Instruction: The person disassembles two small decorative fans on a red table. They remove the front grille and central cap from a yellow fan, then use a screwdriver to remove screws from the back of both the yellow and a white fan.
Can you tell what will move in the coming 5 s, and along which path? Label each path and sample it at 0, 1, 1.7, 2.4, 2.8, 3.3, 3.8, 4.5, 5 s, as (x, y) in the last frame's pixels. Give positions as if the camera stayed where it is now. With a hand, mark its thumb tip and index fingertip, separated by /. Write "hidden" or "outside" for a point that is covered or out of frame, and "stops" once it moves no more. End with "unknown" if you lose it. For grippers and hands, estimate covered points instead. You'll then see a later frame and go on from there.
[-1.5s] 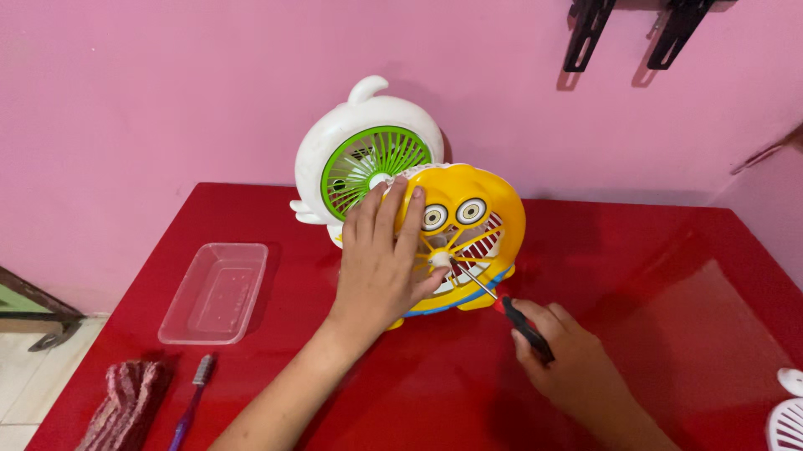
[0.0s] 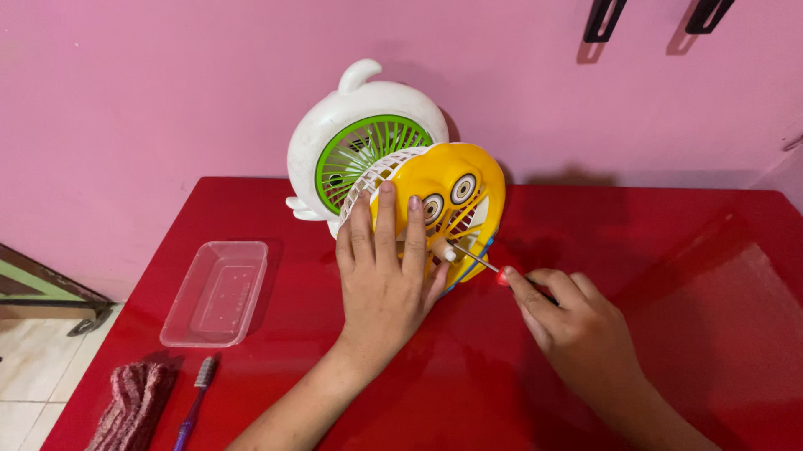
yellow cartoon-face fan: (434, 219) (434, 225) (451, 239) (449, 238) (447, 239) (445, 237) (442, 234) stops
red and black screwdriver: (504, 276) (507, 279) (508, 292) (504, 289) (507, 286) (504, 285) (497, 279) (501, 285) (503, 285)
left hand: (442, 261)/(413, 199) (452, 259)/(418, 198) (460, 268)/(424, 194) (459, 266)/(425, 195) (455, 264)/(420, 195) (454, 265)/(421, 194) stops
right hand: (520, 304)/(510, 271) (516, 301)/(513, 269) (519, 319)/(508, 285) (518, 324)/(509, 290) (516, 312)/(515, 284) (516, 315)/(511, 280) (513, 320)/(501, 277) (508, 309)/(511, 277) (517, 309)/(510, 275)

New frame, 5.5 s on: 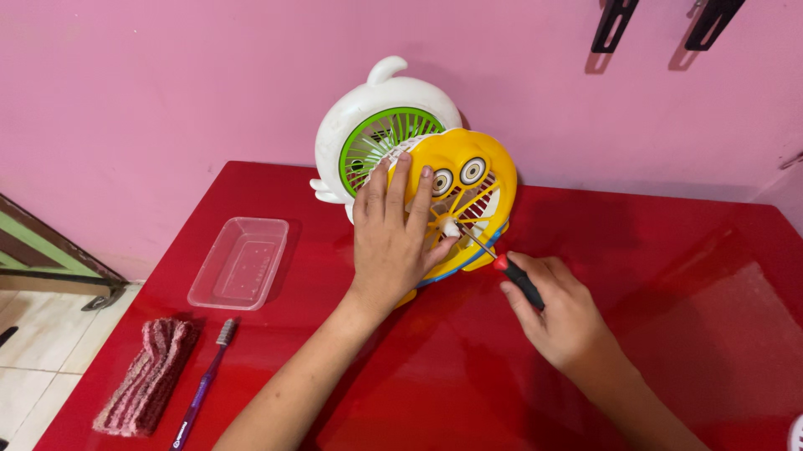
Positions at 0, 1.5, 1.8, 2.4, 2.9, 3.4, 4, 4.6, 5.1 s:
red and black screwdriver: (502, 262) (526, 260) (497, 242) (477, 242) (478, 244) (480, 243) (479, 244) (483, 242) (507, 239)
right hand: (506, 288)/(512, 255) (515, 274)/(524, 262) (473, 245)/(483, 233) (456, 233)/(457, 222) (460, 234)/(461, 224) (457, 230)/(458, 222) (456, 234)/(460, 225) (458, 235)/(460, 225) (471, 233)/(478, 224)

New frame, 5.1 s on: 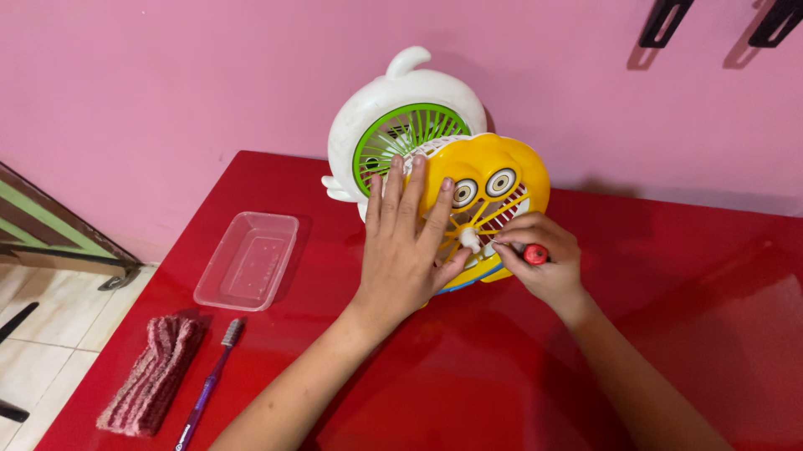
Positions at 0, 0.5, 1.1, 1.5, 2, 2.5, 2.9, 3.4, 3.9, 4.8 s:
yellow cartoon-face fan: (472, 213) (458, 210) (458, 210) (458, 210) (453, 214) (471, 212) stops
red and black screwdriver: (534, 254) (539, 299) (456, 327) (436, 329) (525, 300) (517, 290) (519, 292) (518, 293) (515, 284) (518, 281)
small metal screw: (492, 243) (490, 296) hidden hidden hidden hidden hidden hidden hidden hidden
left hand: (468, 248)/(451, 179) (483, 310)/(484, 298) (338, 341)/(336, 337) (313, 357)/(316, 349) (348, 282)/(355, 209) (428, 248)/(427, 187) stops
right hand: (494, 244)/(503, 236) (496, 302)/(498, 295) (470, 347)/(450, 336) (448, 348)/(429, 322) (526, 322)/(525, 283) (523, 316)/(523, 271) (529, 316)/(527, 274) (525, 316)/(522, 276) (526, 321)/(509, 279) (520, 304)/(527, 271)

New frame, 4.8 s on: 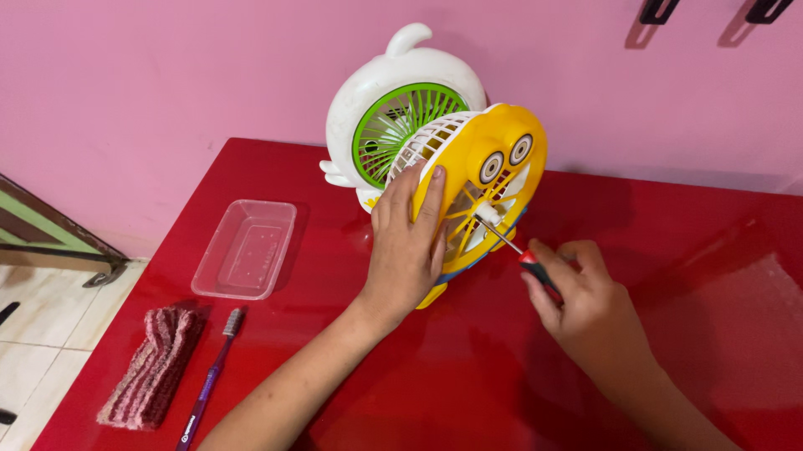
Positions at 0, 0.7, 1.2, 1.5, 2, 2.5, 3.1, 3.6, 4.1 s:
right hand: (530, 280)/(537, 247) (543, 287)/(541, 249) (546, 288)/(548, 242) (545, 281)/(544, 245) (542, 283)/(542, 245) (540, 284)/(545, 239) (534, 282)/(545, 240) stops

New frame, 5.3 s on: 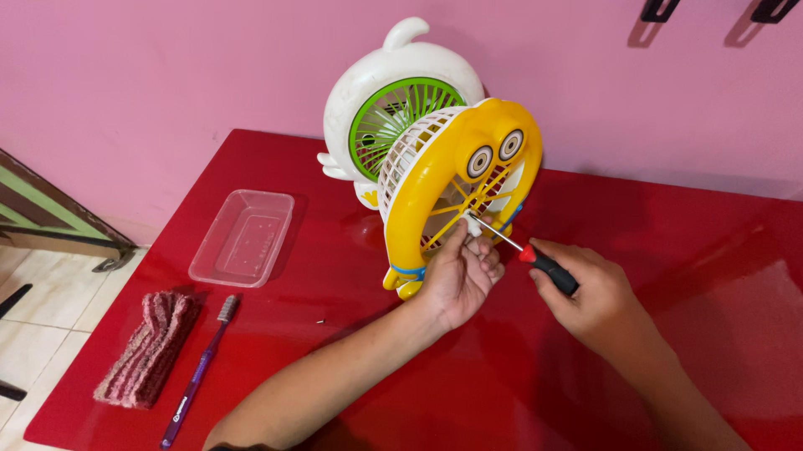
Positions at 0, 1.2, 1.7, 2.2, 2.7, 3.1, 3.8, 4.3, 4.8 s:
red and black screwdriver: (527, 254) (532, 268) (540, 300) (379, 296) (331, 289) (323, 279) (326, 270) (324, 270) (297, 299)
small white fan cap: (472, 225) (477, 232) (427, 290) (330, 321) (271, 317) (253, 309) (261, 308) (237, 296) (205, 295)
left hand: (459, 218)/(488, 222) (471, 228)/(493, 234) (430, 292)/(449, 293) (353, 324)/(355, 301) (304, 321)/(306, 294) (286, 317)/(283, 287) (290, 312)/(292, 295) (274, 299)/(276, 283) (233, 293)/(235, 276)
right hand: (535, 275)/(536, 239) (532, 292)/(532, 250) (525, 318)/(547, 313) (363, 321)/(358, 302) (316, 309)/(313, 299) (306, 303)/(301, 290) (310, 302)/(309, 286) (312, 289)/(307, 278) (301, 309)/(287, 288)

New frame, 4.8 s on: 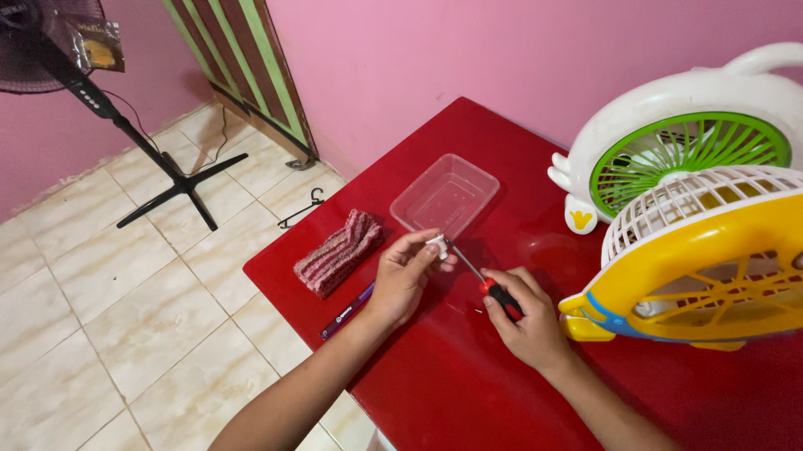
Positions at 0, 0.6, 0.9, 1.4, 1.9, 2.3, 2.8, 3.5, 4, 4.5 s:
red and black screwdriver: (488, 286) (488, 286) (488, 287) (482, 283) (485, 286) (486, 290) (488, 294) (494, 292) (500, 293) (513, 309)
small white fan cap: (437, 246) (439, 246) (438, 246) (431, 242) (432, 244) (434, 245) (440, 248) (445, 248) (446, 252) (452, 259)
left hand: (432, 247)/(439, 233) (434, 249)/(442, 234) (436, 251)/(442, 235) (428, 246)/(434, 232) (428, 246)/(434, 234) (428, 247)/(437, 235) (432, 247)/(442, 239) (438, 249)/(439, 245) (439, 253)/(439, 253) (445, 259)/(447, 259)
right hand: (487, 297)/(485, 270) (489, 299)/(486, 270) (488, 301)/(489, 274) (492, 300)/(489, 281) (494, 303)/(485, 294) (498, 304)/(487, 299) (497, 308)/(482, 297) (498, 308)/(488, 299) (504, 308)/(501, 296) (497, 327)/(509, 314)

